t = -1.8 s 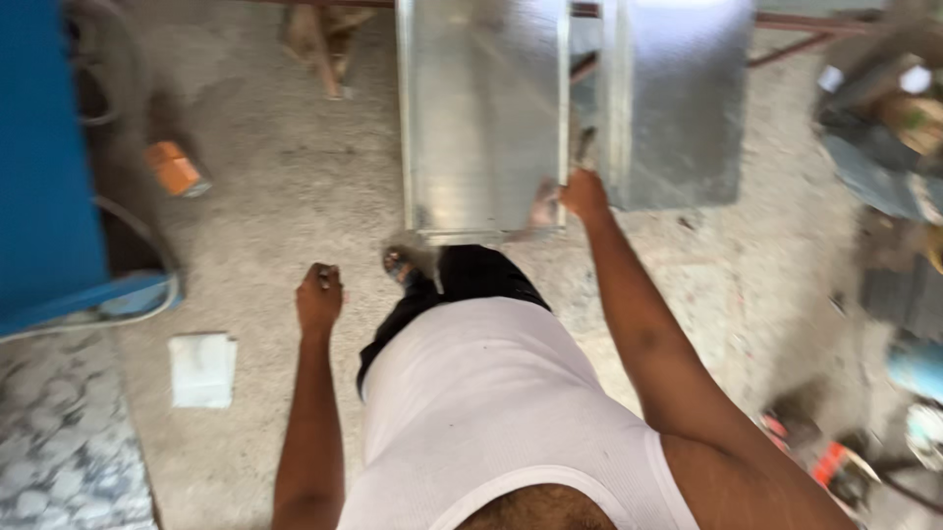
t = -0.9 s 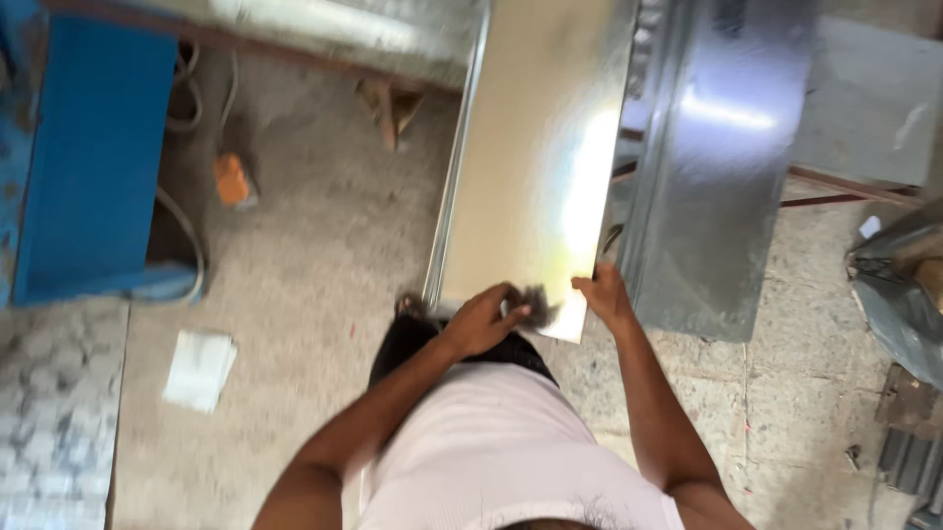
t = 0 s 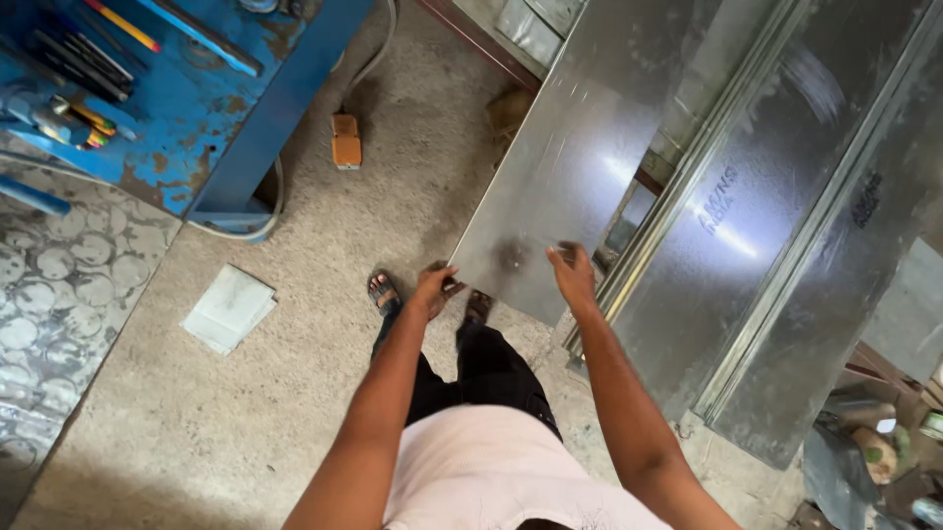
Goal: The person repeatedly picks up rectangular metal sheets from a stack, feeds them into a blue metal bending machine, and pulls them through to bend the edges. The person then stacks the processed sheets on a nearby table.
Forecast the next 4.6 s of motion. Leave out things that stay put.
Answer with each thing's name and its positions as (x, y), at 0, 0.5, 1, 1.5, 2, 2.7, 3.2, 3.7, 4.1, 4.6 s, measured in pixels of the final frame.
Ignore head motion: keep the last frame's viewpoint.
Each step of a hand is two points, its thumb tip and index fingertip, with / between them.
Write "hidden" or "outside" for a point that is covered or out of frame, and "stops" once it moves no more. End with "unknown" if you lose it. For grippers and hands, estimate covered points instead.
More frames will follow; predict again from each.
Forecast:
long galvanized metal sheet: (597, 140) (553, 69) (360, 16) outside outside outside outside outside outside outside
left hand: (458, 261)/(455, 258) (443, 257)/(439, 259) (241, 163)/(242, 164) (182, 139)/(200, 145) (138, 73)/(151, 93) (76, 28)/(73, 36) outside/(39, 9) (77, 21)/(89, 39) (79, 22)/(90, 38) (36, 18)/(53, 32)
right hand: (550, 244)/(562, 240) (540, 208)/(541, 222) (396, 153)/(398, 158) (313, 87)/(323, 98) (235, 15)/(248, 30) outside outside outside outside outside

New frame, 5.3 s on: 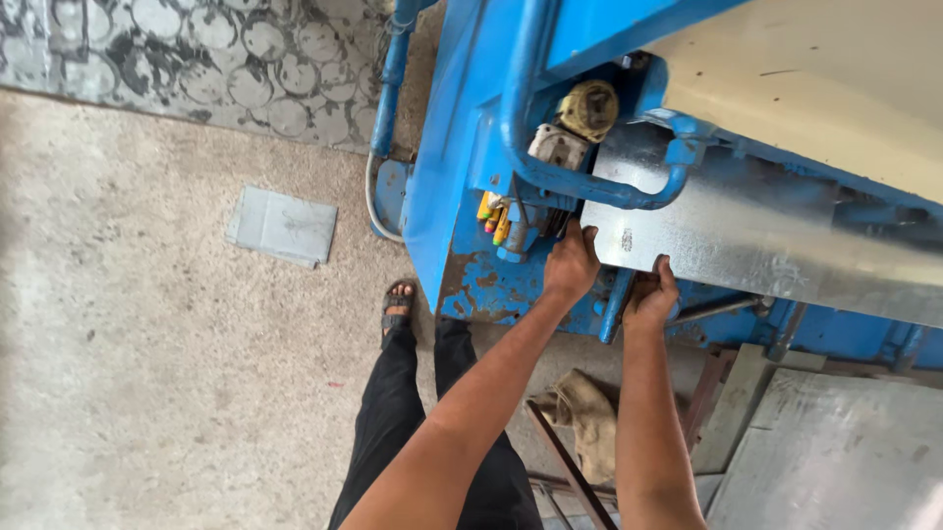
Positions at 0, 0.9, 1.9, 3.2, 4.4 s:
long galvanized metal sheet: (766, 236) (711, 235) (741, 235) (732, 243) (785, 260)
left hand: (591, 231)/(580, 231) (588, 181)/(566, 179) (595, 184)/(573, 177) (572, 186)/(553, 176) (578, 194)/(554, 193)
right hand: (667, 259)/(654, 244) (656, 255)/(657, 235) (659, 256)/(655, 240) (634, 261)/(628, 260) (635, 268)/(627, 260)

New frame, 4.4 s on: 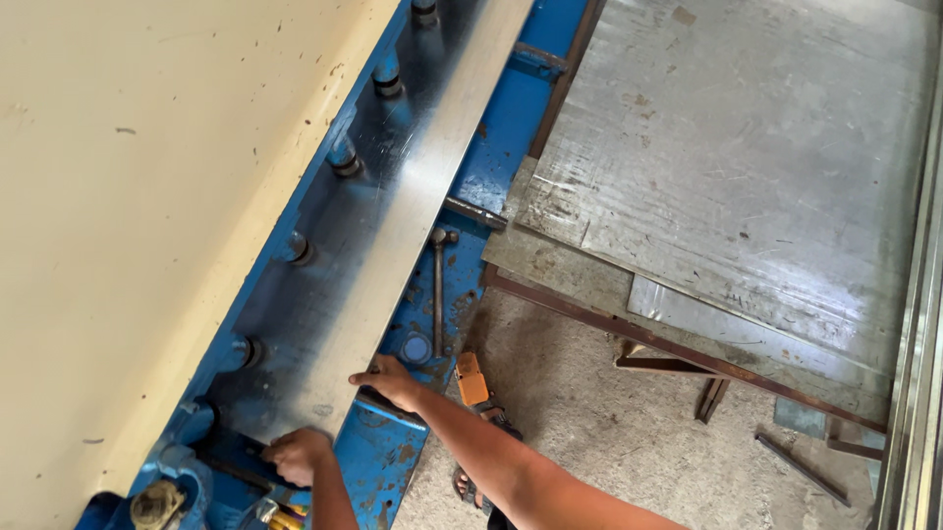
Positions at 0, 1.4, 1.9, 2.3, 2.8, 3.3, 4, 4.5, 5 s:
long galvanized metal sheet: (376, 206) (680, 310) (880, 427) outside outside outside outside outside outside
left hand: (276, 437)/(278, 453) (495, 458)/(475, 446) (677, 492)/(660, 496) outside outside outside outside outside outside
right hand: (351, 380)/(355, 371) (654, 459)/(642, 443) outside outside outside outside outside outside outside

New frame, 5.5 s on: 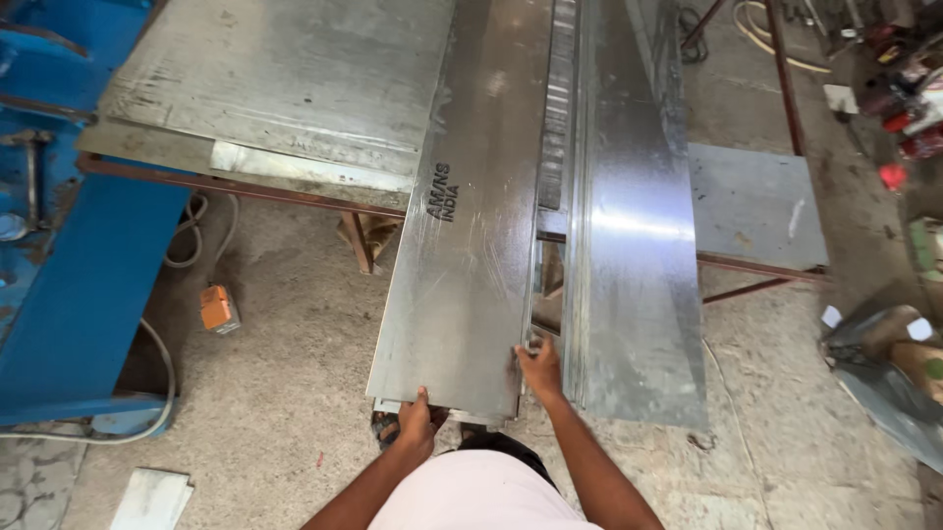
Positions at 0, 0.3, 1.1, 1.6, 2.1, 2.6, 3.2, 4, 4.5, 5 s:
metal sheet with AM/NS India stamp: (474, 206) (477, 216) (375, 234) (245, 173) (153, 176) (88, 192) (65, 200) (50, 220) (64, 212) (37, 193)
left hand: (423, 385)/(426, 387) (434, 391)/(435, 391) (319, 390)/(326, 391) (198, 390)/(203, 388) (95, 391)/(93, 386) (44, 382)/(42, 389) (28, 375)/(51, 379) outside outside outside
right hand: (516, 345)/(536, 332) (542, 343)/(550, 339) (398, 322)/(409, 311) (280, 311)/(282, 314) (173, 316)/(193, 322) (86, 299)/(106, 325) (40, 299)/(76, 312) (56, 296)/(69, 304) outside/(15, 299) outside/(15, 292)

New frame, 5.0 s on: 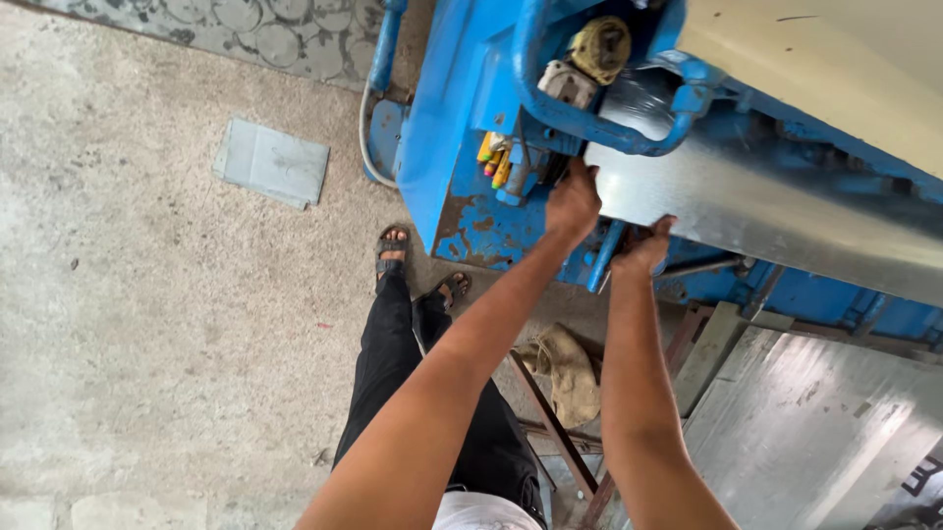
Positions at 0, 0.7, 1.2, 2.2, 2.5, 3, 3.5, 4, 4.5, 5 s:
metal sheet with AM/NS India stamp: (759, 199) (740, 192) (736, 198) (704, 205) (711, 218) (680, 232) (728, 241) (733, 224) (732, 235) (723, 298)
left hand: (594, 169)/(583, 168) (594, 168)/(582, 168) (593, 169)/(581, 167) (546, 162)/(531, 164) (532, 166)/(519, 159) (531, 189)/(516, 177) (537, 194)/(513, 187) (527, 194)/(511, 178) (526, 188)/(513, 173) (521, 264)/(499, 253)
right hand: (673, 219)/(650, 203) (675, 218)/(647, 201) (671, 220)/(646, 206) (637, 217)/(623, 207) (618, 225)/(609, 229) (590, 317)/(574, 302) (516, 455)/(504, 444) (539, 398)/(530, 385) (592, 329)/(578, 309) (521, 327)/(521, 317)

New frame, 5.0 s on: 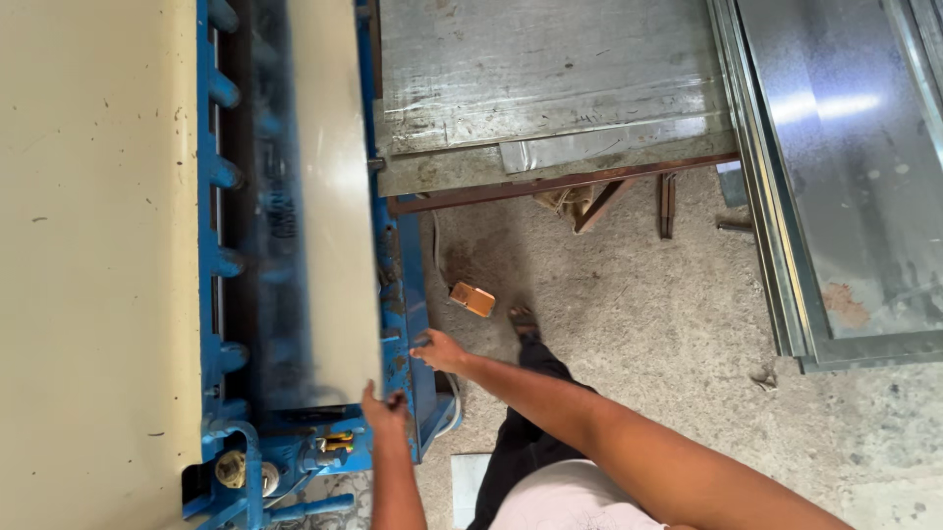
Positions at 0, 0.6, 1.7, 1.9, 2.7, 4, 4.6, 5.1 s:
metal sheet with AM/NS India stamp: (317, 199) (607, 147) outside outside outside outside stops
metal sheet with rust stain: (840, 155) (840, 155) (840, 155) (840, 155) (840, 155) (828, 92) (796, 176) (826, 130)
left hand: (366, 374)/(374, 383) (524, 373)/(519, 378) (873, 267)/(844, 268) outside/(936, 262) outside (816, 302)/(797, 290) (773, 278)/(762, 276) (924, 286)/(903, 245)
right hand: (408, 351)/(413, 339) (567, 318)/(562, 313) outside outside outside (919, 202)/(910, 203) (915, 210)/(894, 218) (913, 197)/(906, 201)

